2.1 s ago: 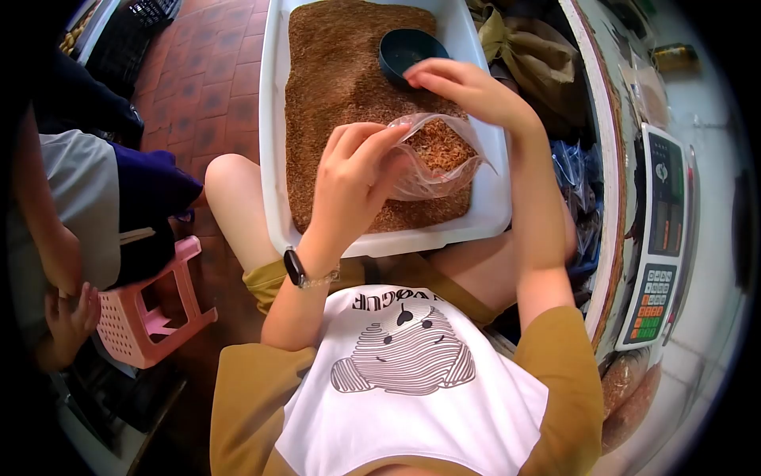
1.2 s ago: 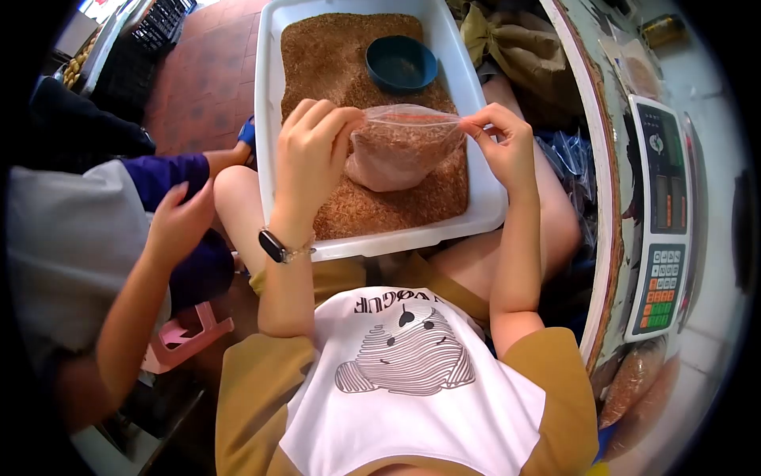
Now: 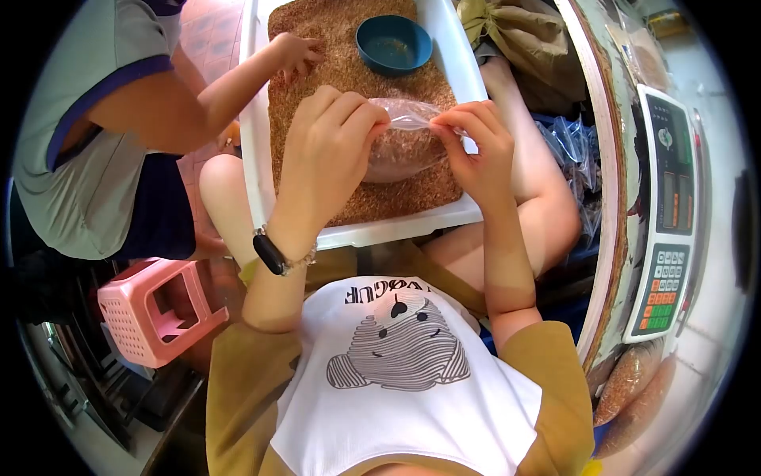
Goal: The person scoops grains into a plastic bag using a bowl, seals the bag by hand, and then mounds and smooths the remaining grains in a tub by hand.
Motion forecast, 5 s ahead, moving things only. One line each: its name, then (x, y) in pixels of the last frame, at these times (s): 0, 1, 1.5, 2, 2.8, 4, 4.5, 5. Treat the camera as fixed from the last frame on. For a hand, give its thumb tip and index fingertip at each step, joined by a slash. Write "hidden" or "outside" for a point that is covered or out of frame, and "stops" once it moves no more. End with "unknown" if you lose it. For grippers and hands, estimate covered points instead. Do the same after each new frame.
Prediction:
clear zip bag full of reddish-brown grains: (404, 143) (383, 142) (387, 143) (384, 143) (380, 141) (398, 135) (400, 137) (392, 134)
left hand: (377, 126)/(379, 121) (349, 126)/(344, 119) (369, 124)/(374, 119) (371, 114)/(369, 105) (366, 116)/(368, 106) (382, 108)/(384, 102) (394, 111)/(389, 102) (343, 120)/(346, 112)
right hand: (435, 127)/(441, 122) (415, 120)/(418, 115) unknown

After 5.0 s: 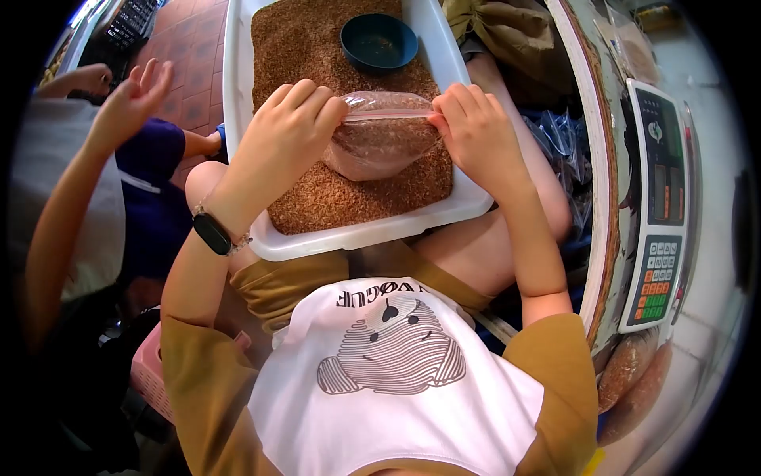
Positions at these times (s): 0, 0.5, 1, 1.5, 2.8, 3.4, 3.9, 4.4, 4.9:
clear zip bag full of reddish-brown grains: (380, 136) (374, 138) (383, 134) (379, 120) (375, 114) (364, 124) (357, 131) (377, 119) (374, 106)
left hand: (330, 123)/(333, 115) (360, 115)/(350, 106) (331, 119)/(324, 111) (340, 73)/(326, 76) (335, 65)/(328, 56) (345, 67)/(337, 64) (340, 62)/(332, 63) (332, 63)/(331, 64) (369, 154)/(362, 83)
right hand: (432, 117)/(440, 111) (395, 113)/(398, 109) (449, 115)/(454, 111) (441, 80)/(449, 83) (444, 72)/(444, 77) (361, 119)/(384, 64) (355, 115)/(346, 75) (414, 106)/(432, 64) (374, 167)/(394, 99)

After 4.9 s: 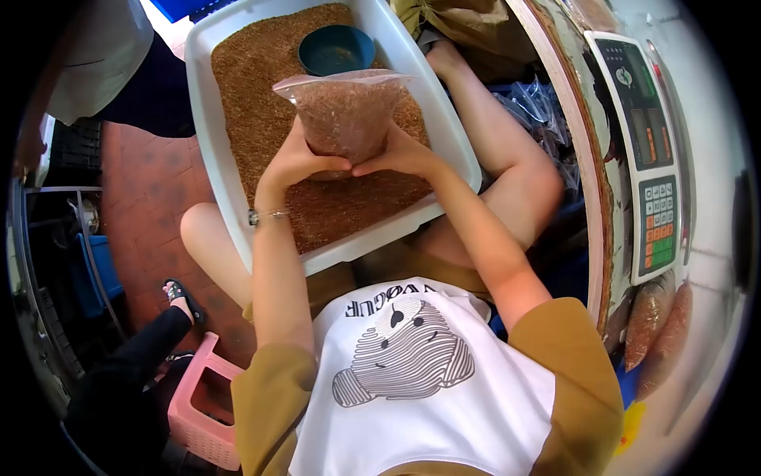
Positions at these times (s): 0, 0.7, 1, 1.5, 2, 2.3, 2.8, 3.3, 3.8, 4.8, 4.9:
clear zip bag full of reddish-brown grains: (345, 117) (353, 116) (483, 171) (698, 311) (709, 339) (675, 275) (683, 298) stops
teal plastic bowl: (337, 51) (337, 51) (337, 51) (337, 51) (337, 51) (337, 51) (337, 51) (337, 51) (337, 51) (330, 70) (324, 74)
left hand: (348, 164)/(327, 97) (423, 255)/(384, 69) unknown
right hand: (356, 176)/(362, 105) (374, 197)/(413, 85) (501, 208)/(531, 100) (693, 369)/(701, 302) unknown

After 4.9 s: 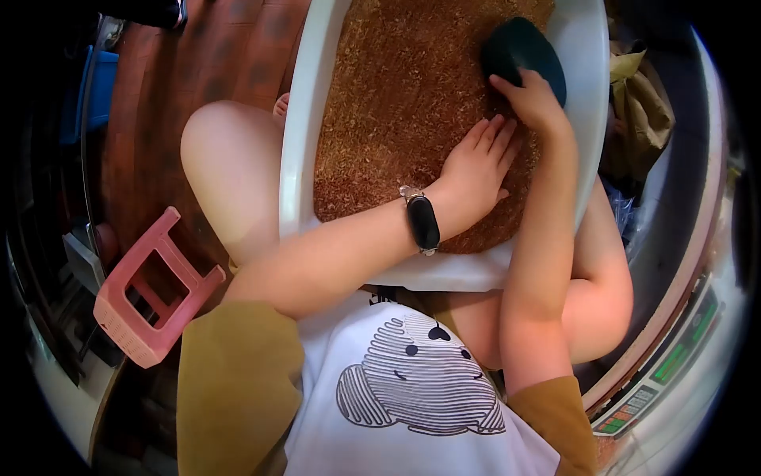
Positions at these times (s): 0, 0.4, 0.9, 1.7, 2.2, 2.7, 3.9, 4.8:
teal plastic bowl: (523, 62) (504, 71) (513, 15) outside (508, 33) (491, 76) (475, 192) (447, 115)
left hand: (503, 192)/(515, 140) (496, 209)/(515, 163) (495, 197)/(510, 147) (490, 194)/(510, 145) (525, 190)/(520, 166) (461, 51)/(456, 40) (484, 219)/(479, 139) (428, 133)/(450, 99)
right hand: (494, 76)/(512, 73) (463, 109)/(481, 93) (453, 15)/outside outside (472, 57)/(475, 59) (448, 114)/(445, 119) (495, 240)/(495, 142) (462, 134)/(477, 100)

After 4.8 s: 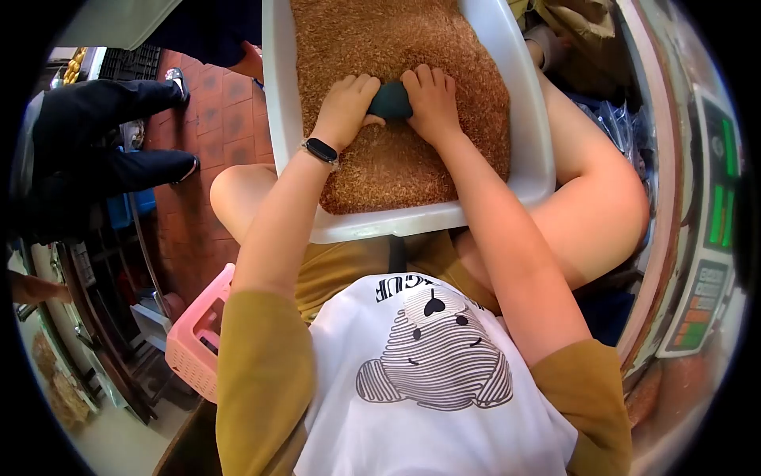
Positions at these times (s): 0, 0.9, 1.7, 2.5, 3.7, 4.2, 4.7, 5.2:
left hand: (379, 119)/(378, 87) (338, 86)/(346, 83) (321, 76)/(330, 70) (332, 77)/(325, 67) (346, 43)/(381, 36) (346, 80)/(332, 62) (338, 80)/(336, 90) (329, 52)/(351, 39)
right hand: (413, 110)/(403, 79) (455, 65)/(439, 64) (477, 65)/(465, 61) (461, 56)/(460, 45) (406, 46)/(398, 42) (446, 62)/(451, 45) (455, 69)/(453, 78) (465, 35)/(444, 35)

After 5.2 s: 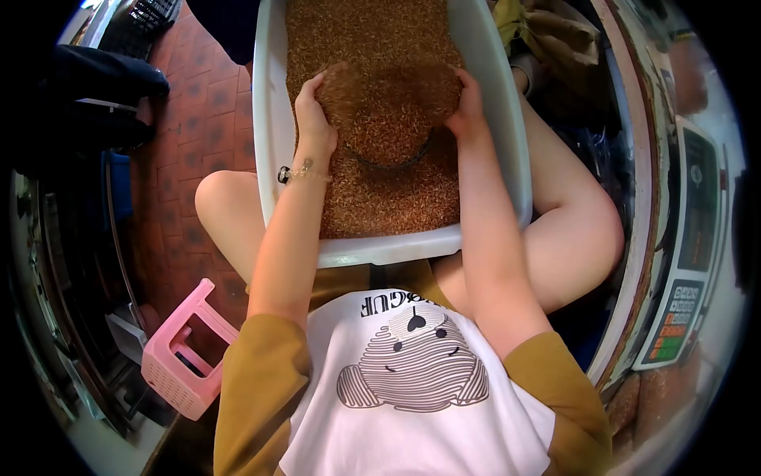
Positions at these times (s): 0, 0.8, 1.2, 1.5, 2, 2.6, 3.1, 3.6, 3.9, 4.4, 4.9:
clear zip bag partly filled with pale tan grains: hidden hidden hidden hidden outside outside (492, 14) (405, 39) (409, 42) outside (413, 188)
left hand: (319, 75)/(341, 63) (383, 96)/(372, 75) (388, 97)/(377, 67) (339, 73)/(344, 60) (332, 83)/(347, 77) (358, 86)/(362, 78) (349, 81)/(349, 70) (415, 103)/(409, 63) (465, 106)/(444, 57) (503, 47)/(482, 5) (357, 208)/(377, 170)
right hand: (453, 65)/(432, 63) (390, 82)/(387, 70) (451, 60)/(434, 53) (379, 88)/(381, 69) (355, 102)/(363, 72) (419, 71)/(428, 53) (595, 71)/outside (469, 62)/(438, 41) (470, 67)/(443, 49) (608, 67)/(548, 9) (490, 176)/(480, 172)

